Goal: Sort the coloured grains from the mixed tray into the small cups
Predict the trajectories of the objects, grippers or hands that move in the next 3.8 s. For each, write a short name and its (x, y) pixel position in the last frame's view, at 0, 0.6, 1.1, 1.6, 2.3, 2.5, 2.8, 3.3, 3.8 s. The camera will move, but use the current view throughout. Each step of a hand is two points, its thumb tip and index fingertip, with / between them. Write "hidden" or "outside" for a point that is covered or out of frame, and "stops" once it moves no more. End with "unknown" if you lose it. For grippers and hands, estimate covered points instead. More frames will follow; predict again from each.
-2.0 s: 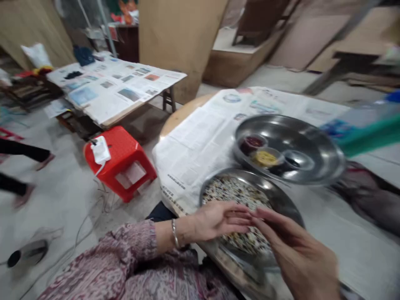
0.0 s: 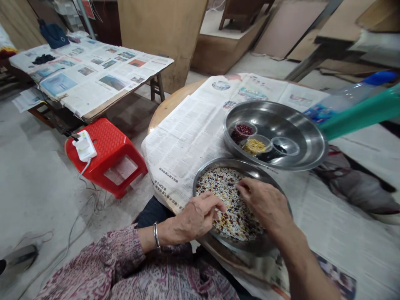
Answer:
left hand: (213, 210)/(224, 215) (214, 209)/(224, 214) (216, 210)/(234, 206) (231, 200)/(236, 202) (227, 202)/(228, 205) (221, 198)/(219, 202) (215, 202)/(219, 205) (225, 212)/(221, 213) (221, 190)/(224, 197)
right hand: (239, 186)/(238, 190) (237, 180)/(232, 178) (240, 204)/(233, 198) (253, 211)/(245, 208) (242, 221)/(239, 223) (252, 223)/(250, 226) (260, 217)/(261, 218) (259, 221)/(259, 220) (231, 218)/(226, 222)

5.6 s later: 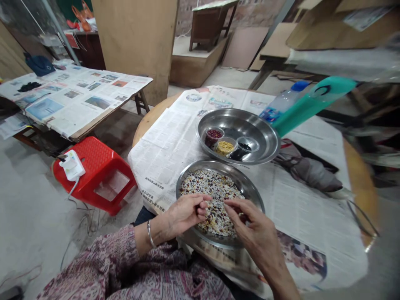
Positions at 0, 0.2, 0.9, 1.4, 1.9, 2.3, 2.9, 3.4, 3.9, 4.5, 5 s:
left hand: (206, 199)/(210, 198) (211, 166)/(215, 160) (223, 129)/(231, 132) (198, 214)/(201, 219) (211, 193)/(212, 194) (196, 188)/(200, 191) (200, 207)/(202, 211) (219, 184)/(222, 187) (204, 194)/(210, 196) (209, 202)/(214, 203) (210, 202)/(217, 198)
right hand: (224, 208)/(220, 205) (228, 211)/(224, 208) (239, 212)/(235, 208) (225, 219)/(220, 223) (231, 197)/(226, 193) (230, 201)/(227, 202) (242, 201)/(236, 198) (240, 196)/(235, 195) (241, 205)/(233, 200) (231, 206)/(228, 206) (237, 204)/(236, 201)

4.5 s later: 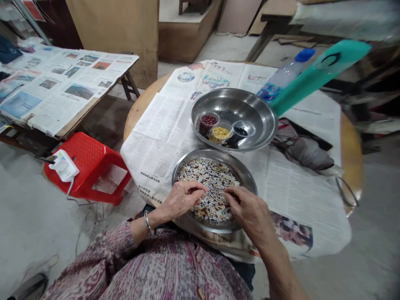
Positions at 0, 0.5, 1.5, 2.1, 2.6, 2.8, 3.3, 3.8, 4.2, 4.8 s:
small bunch of yellow grains: hidden hidden hidden hidden hidden hidden hidden (187, 182) (192, 189) (200, 193)
left hand: (204, 194)/(209, 194) (205, 192)/(212, 188) (211, 187)/(218, 189) (202, 193)/(203, 196) (204, 192)/(205, 194) (203, 188)/(203, 192) (198, 188)/(205, 191) (189, 173)/(198, 175) (197, 180)/(206, 183) (203, 188)/(209, 186)
right hand: (225, 193)/(222, 194) (231, 194)/(230, 190) (252, 191)/(230, 184) (228, 201)/(224, 200) (221, 208)/(219, 210) (208, 212)/(206, 216) (221, 202)/(216, 202) (202, 195)/(198, 195) (221, 193)/(218, 192) (215, 196)/(211, 198)

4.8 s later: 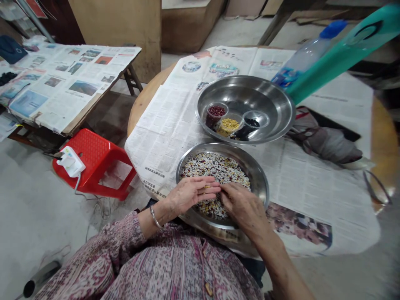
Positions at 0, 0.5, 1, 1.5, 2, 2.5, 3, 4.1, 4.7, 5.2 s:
small bunch of yellow grains: (206, 187) (207, 190) (207, 193) (207, 193) (208, 193) (206, 193) hidden hidden (207, 197) (204, 198)
left hand: (209, 183)/(216, 180) (210, 187)/(219, 186) (213, 185)/(219, 184) (207, 184)/(211, 181) (213, 188)/(220, 183) (211, 183)/(220, 183) (210, 188)/(218, 184) (211, 193)/(218, 185) (214, 189)/(223, 186) (206, 198)/(213, 188)
right hand: (222, 191)/(217, 193) (236, 190)/(230, 190) (231, 183)/(227, 182) (233, 182)/(231, 185) (234, 193)/(228, 191) (239, 191)/(235, 191) (247, 185)/(242, 181) (236, 178)/(232, 177) (229, 191)/(230, 177) (230, 180)/(224, 177)

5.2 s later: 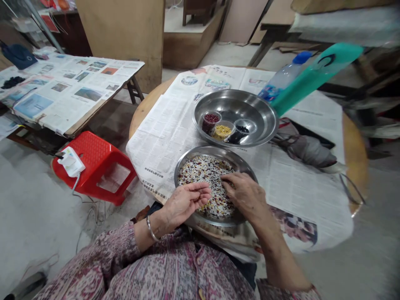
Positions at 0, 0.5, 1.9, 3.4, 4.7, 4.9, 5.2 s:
left hand: (203, 196)/(209, 186) (205, 193)/(212, 186) (206, 198)/(211, 190) (205, 192)/(211, 186) (199, 181)/(206, 181) (203, 180)/(210, 179) (201, 177)/(207, 181)
right hand: (225, 180)/(219, 178) (231, 183)/(227, 179) (221, 166)/(218, 169) (228, 173)/(223, 174) (214, 173)/(212, 173) (216, 179)/(212, 174) (226, 187)/(223, 182)

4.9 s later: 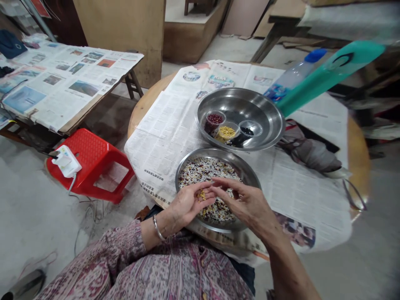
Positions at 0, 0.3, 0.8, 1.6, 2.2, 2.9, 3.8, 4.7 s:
left hand: (205, 184)/(213, 184) (204, 181)/(210, 186) (237, 107)/(245, 119) (218, 185)/(218, 188) (213, 169)/(217, 166) (207, 171)/(215, 171) (219, 169)/(219, 169) (204, 175)/(207, 178)
right hand: (219, 185)/(215, 178) (229, 192)/(226, 186) (228, 195)/(224, 190) (218, 199)/(219, 204) (234, 194)/(230, 184) (233, 195)/(227, 188) (240, 200)/(230, 188) (239, 198)/(229, 191)

